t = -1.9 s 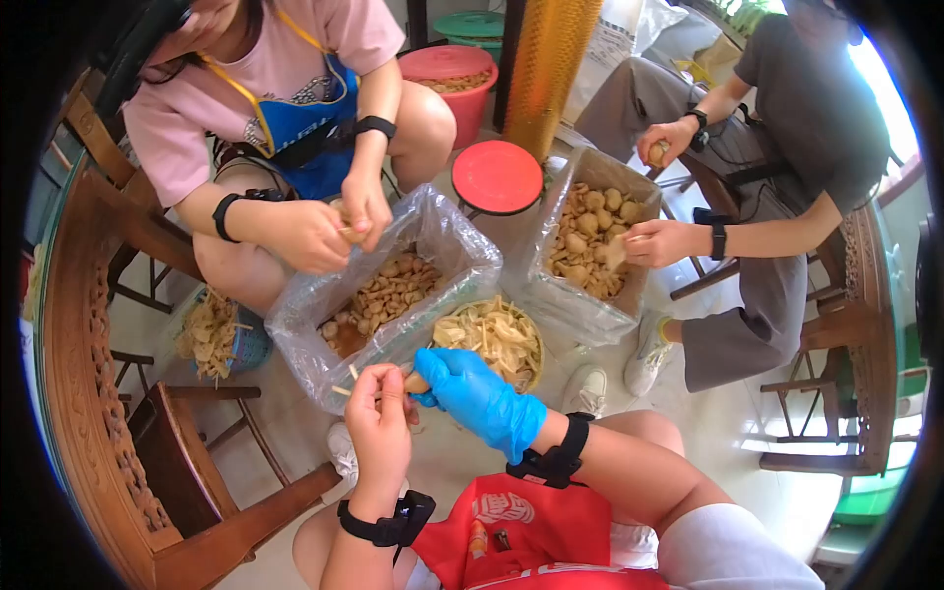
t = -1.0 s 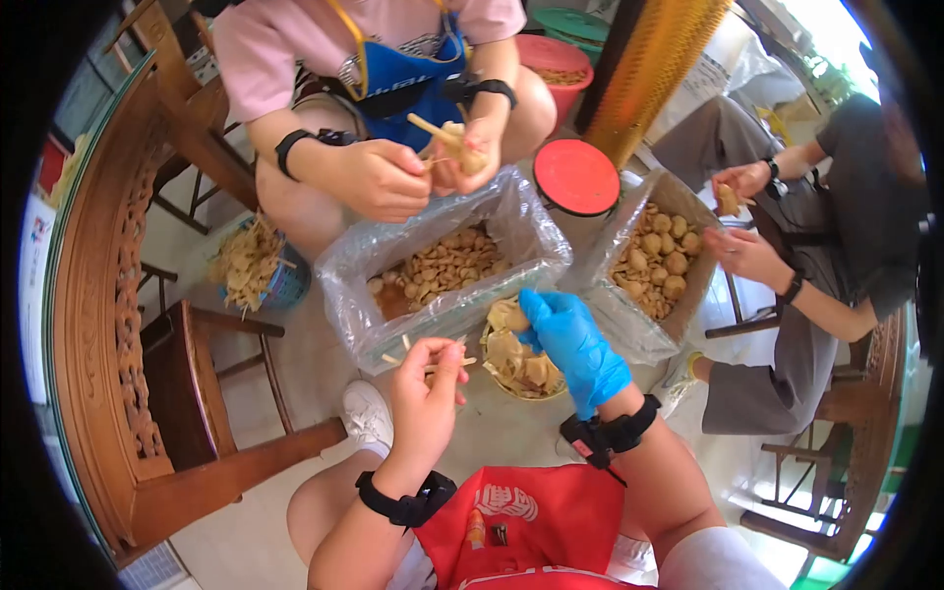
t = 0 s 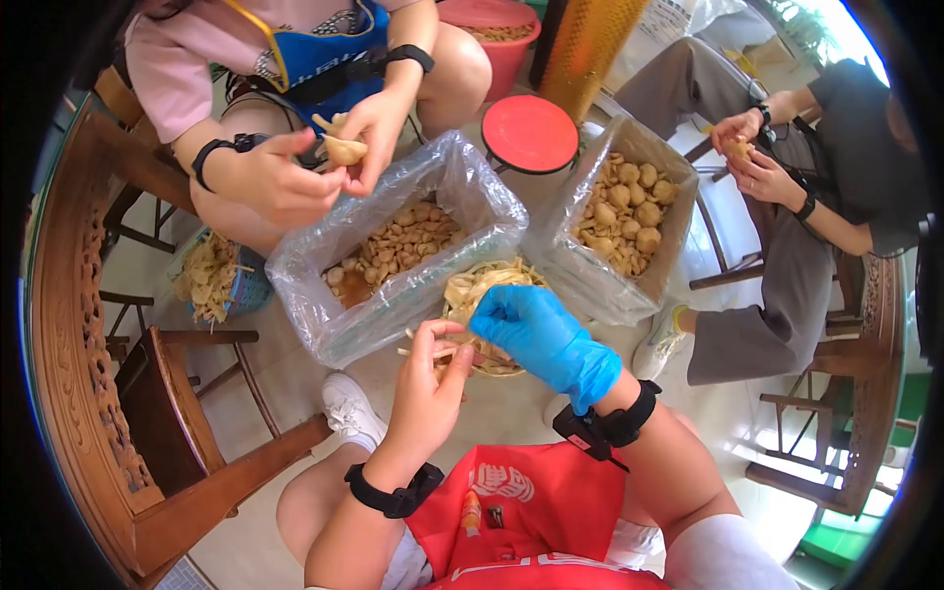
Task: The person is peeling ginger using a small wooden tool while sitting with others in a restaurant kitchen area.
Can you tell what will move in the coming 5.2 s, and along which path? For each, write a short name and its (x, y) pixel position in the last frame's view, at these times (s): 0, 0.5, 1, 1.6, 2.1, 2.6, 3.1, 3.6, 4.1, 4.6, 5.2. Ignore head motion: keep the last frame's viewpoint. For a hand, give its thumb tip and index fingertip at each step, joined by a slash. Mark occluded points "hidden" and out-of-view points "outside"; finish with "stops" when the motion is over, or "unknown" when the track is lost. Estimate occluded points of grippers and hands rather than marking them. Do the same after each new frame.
pickled garlic bulb: (443, 351) (445, 359) (409, 358) (426, 363) (419, 342) (422, 348) (372, 327) (385, 323) (431, 324) (450, 345) (435, 367)
garlic clove: (488, 282) (547, 261) hidden hidden hidden hidden hidden hidden hidden hidden hidden
left hand: (469, 352)/(460, 335) (470, 345)/(447, 320) (436, 345)/(423, 345) (445, 369)/(413, 291) (439, 344)/(394, 287) (441, 352)/(440, 324) (388, 332)/(388, 306) (388, 324)/(385, 305) (410, 316)/(421, 308) (437, 312)/(455, 305) (418, 321)/(436, 335)
right hand: (478, 331)/(482, 329) (563, 259)/(568, 259) (551, 256)/(558, 256) (442, 358)/(430, 334) (443, 344)/(434, 320) (462, 361)/(467, 352) (562, 235)/(544, 241) (498, 297)/(498, 283) (447, 367)/(455, 328) (452, 392)/(454, 336) (434, 363)/(456, 339)

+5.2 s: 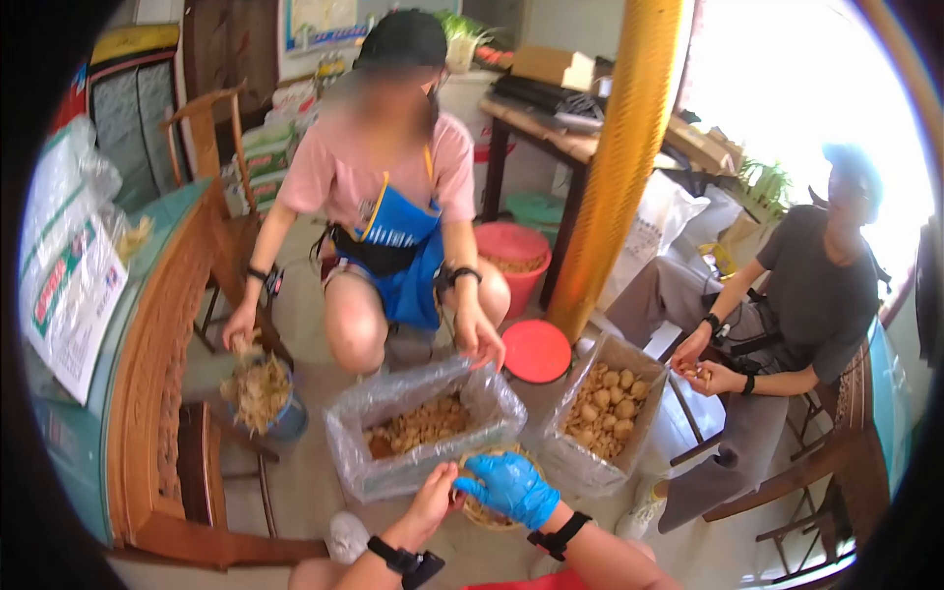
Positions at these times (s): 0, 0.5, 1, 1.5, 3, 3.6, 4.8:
pickled garlic bulb: (459, 488) (443, 467) (447, 460) (450, 460) (452, 449) (455, 458) (451, 461)
left hand: (451, 462)/(460, 473) (436, 452)/(444, 465) (437, 454)/(453, 457) (437, 451)/(455, 454) (458, 454)/(448, 439) (453, 462)/(443, 448) (452, 462)/(447, 451)
right hand: (461, 480)/(475, 472) (462, 480)/(461, 449) (469, 478)/(458, 463) (490, 452)/(488, 439) (474, 460)/(467, 461) (502, 467)/(504, 457) (503, 459)/(507, 437)

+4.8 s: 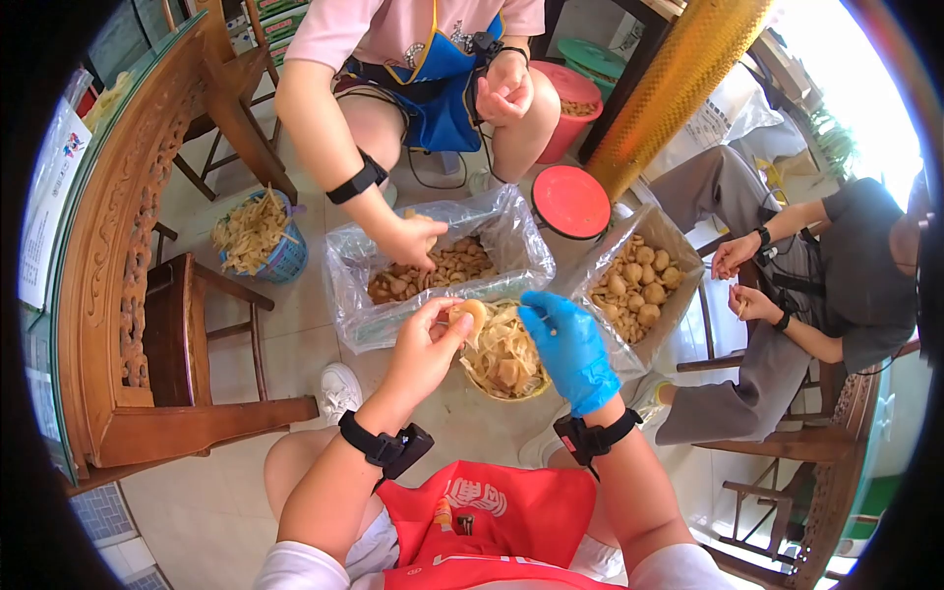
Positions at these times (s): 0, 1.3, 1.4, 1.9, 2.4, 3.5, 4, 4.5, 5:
pickled garlic bulb: (468, 317) (480, 333) (483, 339) (485, 339) (457, 334) (474, 317) (452, 312) (430, 306) (407, 300)
left hand: (470, 320)/(464, 303) (472, 328)/(481, 336) (479, 331)/(487, 337) (496, 348)/(503, 348) (462, 333)/(466, 324) (477, 316)/(480, 312) (439, 331)/(431, 323) (410, 321)/(394, 306) (407, 295)/(398, 291)
right hand: (532, 324)/(541, 296) (495, 355)/(491, 310) (494, 356)/(485, 314) (513, 337)/(503, 320) (533, 284)/(530, 276) (495, 298)/(496, 294) (517, 284)/(504, 292) (492, 314)/(485, 327) (437, 268)/(431, 268)

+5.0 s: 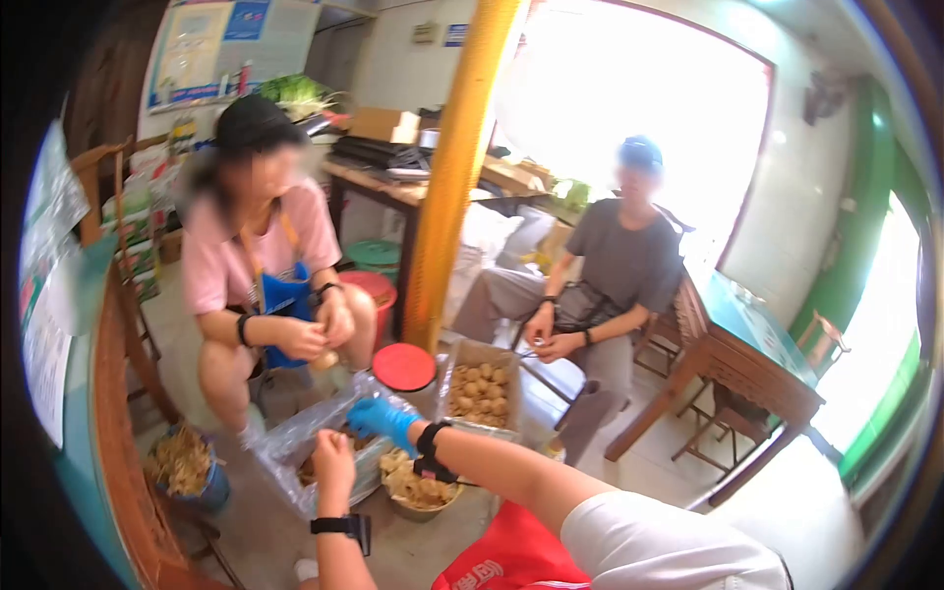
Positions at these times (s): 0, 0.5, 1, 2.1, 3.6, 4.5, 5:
pickled garlic bulb: (342, 440) (402, 434) (428, 462) (357, 423) (368, 430) (349, 443) (337, 443)
left hand: (341, 436)/(335, 438) (385, 419)/(390, 427) (413, 444)/(419, 451) (348, 414)/(349, 418) (366, 428)/(364, 426) (345, 437)/(339, 444) (332, 442)/(332, 450)
right hand: (350, 417)/(345, 421) (417, 440)/(406, 414) (452, 468)/(435, 448) (369, 426)/(357, 406) (379, 433)/(384, 429) (356, 448)/(353, 439) (342, 446)/(343, 445)

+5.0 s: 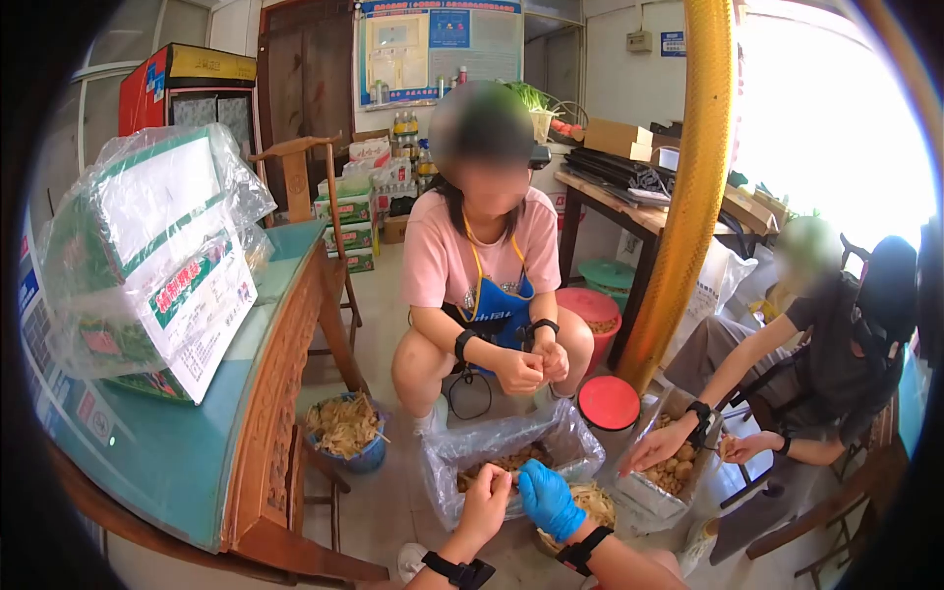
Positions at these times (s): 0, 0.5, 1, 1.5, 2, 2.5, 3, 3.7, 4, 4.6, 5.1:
pickled garlic bulb: (512, 478) (529, 487) (544, 495) (559, 488) (518, 479) (518, 484) (534, 486) (540, 476) (538, 481) hidden hidden
garlic clove: hidden hidden hidden hidden hidden hidden hidden hidden (566, 460) (542, 480) (556, 486)
left hand: (508, 476)/(504, 482) (497, 484)/(488, 487) (547, 484)/(548, 487) (559, 480)/(561, 485) (523, 477)/(520, 471) (515, 478)/(520, 481) (532, 480)/(534, 487) (536, 472)/(540, 477) (544, 476)/(547, 482) (545, 487)/(537, 485) (557, 490)/(551, 491)
right hand: (515, 484)/(517, 482) (532, 478)/(533, 483) (574, 482)/(579, 483) (571, 483)/(571, 487) (554, 456)/(562, 447) (523, 498)/(520, 469) (539, 499)/(537, 471) (552, 469)/(548, 462) (573, 454)/(562, 461) (548, 477)/(541, 488) (560, 474)/(552, 483)

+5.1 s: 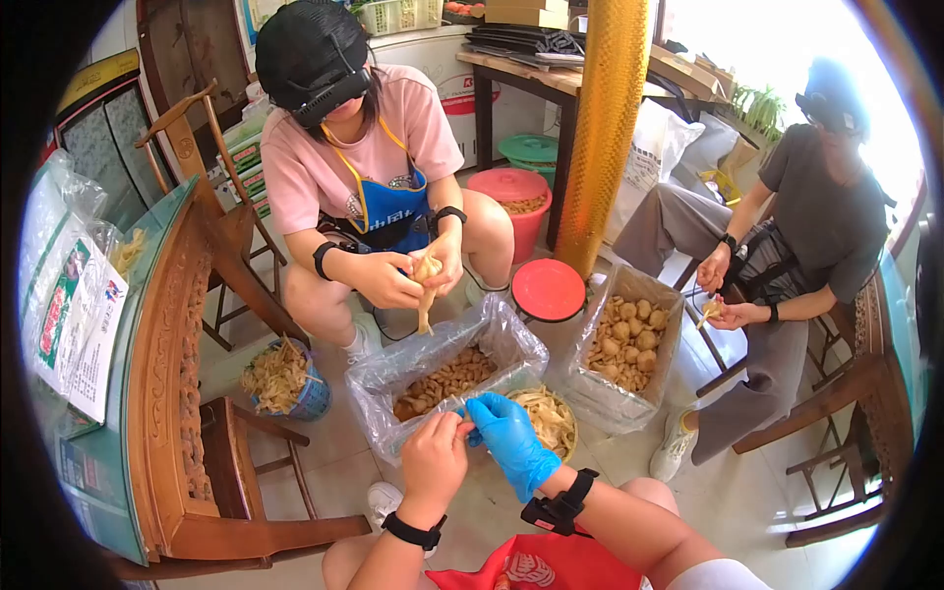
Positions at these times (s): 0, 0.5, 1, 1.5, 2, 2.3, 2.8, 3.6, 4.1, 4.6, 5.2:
garlic clove: (466, 419) (459, 403) (433, 411) (436, 406) (421, 397) (443, 402) (439, 425) (457, 411) (486, 382) (581, 327) hidden
left hand: (466, 425)/(458, 427) (444, 400)/(456, 416) (410, 407)/(428, 423) (432, 411)/(434, 420) (406, 397)/(425, 409) (427, 401)/(447, 416) (438, 418)/(440, 434) (451, 413)/(443, 421) (473, 422)/(462, 431) (526, 408)/(517, 409) (530, 375)/(528, 375)
right hand: (469, 403)/(464, 414) (471, 389)/(451, 385) (438, 410)/(430, 405) (451, 409)/(448, 413) (442, 464)/(442, 454) (473, 401)/(472, 383) (450, 424)/(457, 421) (465, 410)/(461, 396) (485, 394)/(483, 377) (581, 332)/(585, 318) (555, 372)/(550, 349)

